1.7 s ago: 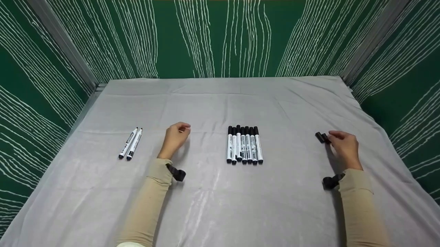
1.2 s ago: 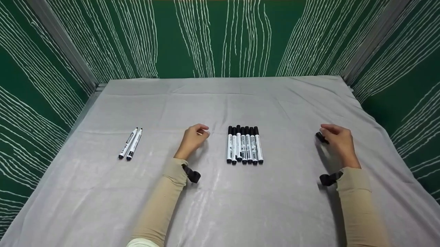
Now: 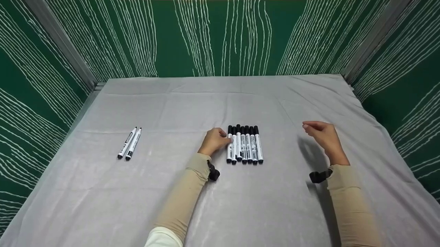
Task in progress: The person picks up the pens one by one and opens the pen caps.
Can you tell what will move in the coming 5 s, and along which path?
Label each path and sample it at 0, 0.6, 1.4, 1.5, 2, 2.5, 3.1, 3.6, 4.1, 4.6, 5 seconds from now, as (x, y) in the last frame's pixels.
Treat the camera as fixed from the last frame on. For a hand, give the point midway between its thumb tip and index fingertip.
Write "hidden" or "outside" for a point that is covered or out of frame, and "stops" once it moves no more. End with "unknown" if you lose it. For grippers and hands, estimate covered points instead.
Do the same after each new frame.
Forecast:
white marker pen: (230, 146) (229, 146) (224, 145) (224, 144) (219, 138) (222, 128) (222, 131) stops
black marker cap: (230, 130) (230, 129) (229, 127) (228, 125) (227, 118) (236, 119) (244, 128) (245, 131) stops
left hand: (238, 138) (237, 139) (234, 138) (233, 137) (231, 129) (235, 125) (239, 130) stops
right hand: (313, 123) (313, 125) (312, 126) (312, 126) (304, 125) (286, 123) (260, 126) (251, 131) stops

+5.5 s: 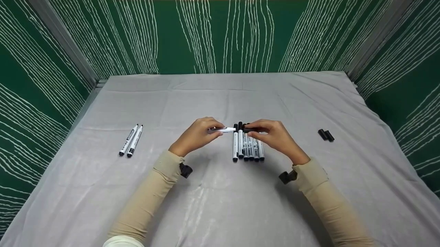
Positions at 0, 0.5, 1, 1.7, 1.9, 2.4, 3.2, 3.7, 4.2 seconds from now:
white marker pen: (219, 130) (203, 126) (172, 120) (132, 124) (127, 126) (125, 133) (124, 142) stops
black marker cap: (250, 130) (252, 129) (254, 130) (257, 130) (258, 130) (258, 132) (259, 133) (261, 132) (279, 125)
left hand: (233, 130) (215, 125) (186, 118) (144, 122) (138, 124) (134, 131) (136, 134) (135, 129) (152, 122)
right hand: (255, 130) (257, 131) (260, 130) (262, 130) (264, 131) (264, 131) (265, 133) (268, 132) (286, 124)

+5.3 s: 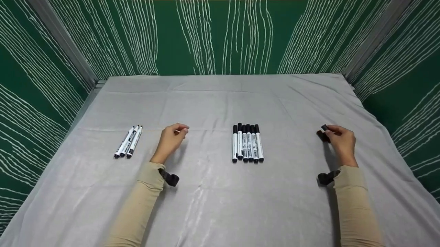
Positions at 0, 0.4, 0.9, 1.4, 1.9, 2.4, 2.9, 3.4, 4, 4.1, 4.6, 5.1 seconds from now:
black marker cap: (325, 128) (331, 132) (330, 135) stops
white marker pen: (235, 145) (235, 145) (235, 145) (235, 145) (235, 145) (235, 145) (235, 146) (234, 146) (230, 143) (231, 141) (229, 131) (226, 127)
black marker cap: (235, 129) (235, 129) (235, 129) (235, 129) (235, 129) (235, 129) (235, 129) (234, 129) (237, 126) (237, 122) (236, 112) (243, 115)
left hand: (197, 127) (206, 130) (215, 131) (223, 131) (237, 132) (244, 136) (244, 139) (241, 141) (241, 137) (240, 135) (239, 125) (239, 123)
right hand: (336, 127) (342, 131) (341, 134) (340, 125) (329, 121) (322, 121) (317, 122) (315, 124) (312, 126) (311, 126) (306, 126) (292, 124)

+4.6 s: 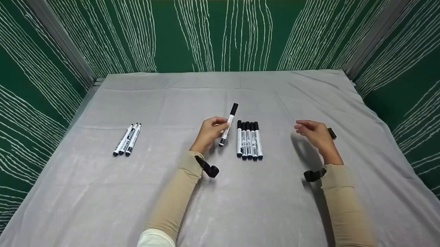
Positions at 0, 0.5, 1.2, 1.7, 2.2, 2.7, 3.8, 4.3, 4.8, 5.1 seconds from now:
black marker cap: (234, 109) (242, 112) (246, 124) (244, 128) stops
left hand: (238, 122) (238, 120) (239, 127) (237, 129) (236, 131) stops
right hand: (306, 122) (292, 120) (263, 123) (252, 128) (250, 131) (250, 132) (250, 131) stops

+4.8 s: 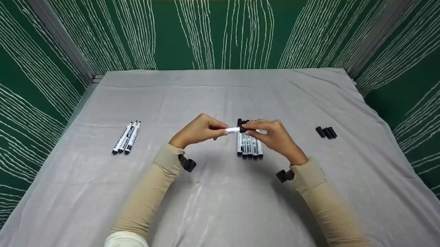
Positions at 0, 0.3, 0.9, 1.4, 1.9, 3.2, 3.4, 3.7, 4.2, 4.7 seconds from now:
white marker pen: (223, 132) (223, 131) (217, 126) (191, 117) (149, 114) (118, 134) stops
black marker cap: (245, 129) (246, 129) (249, 127) (251, 127) (253, 127) (255, 130) (255, 130) (254, 130) (255, 130) (264, 128)
left hand: (238, 131) (237, 131) (229, 126) (202, 116) (161, 111) (128, 130) (128, 132) (126, 131) (124, 126) (136, 119)
right hand: (254, 130) (254, 129) (257, 127) (259, 127) (261, 128) (262, 130) (262, 130) (261, 131) (263, 129) (272, 127)

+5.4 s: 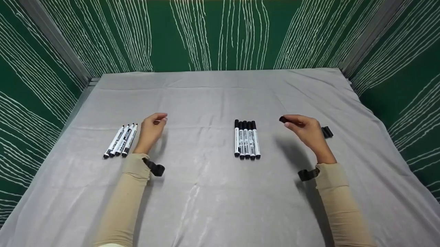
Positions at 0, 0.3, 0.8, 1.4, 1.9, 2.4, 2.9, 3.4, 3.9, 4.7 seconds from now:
black marker cap: (284, 119) (297, 116) (320, 119) (335, 125) (334, 131) (333, 131) (333, 131) (333, 131) (334, 132) hidden
white marker pen with black cap: (236, 138) (236, 138) (236, 138) (236, 138) (236, 138) (236, 138) (235, 137) (235, 137) (232, 133) (229, 126)
left hand: (175, 115) (194, 115) (222, 120) (241, 127) (247, 132) (245, 134) (243, 136) (242, 134) (241, 131) (240, 123)
right hand: (293, 119) (306, 116) (329, 118) (344, 125) (345, 130) (343, 131) (343, 131) (344, 130) (344, 121) (311, 110)

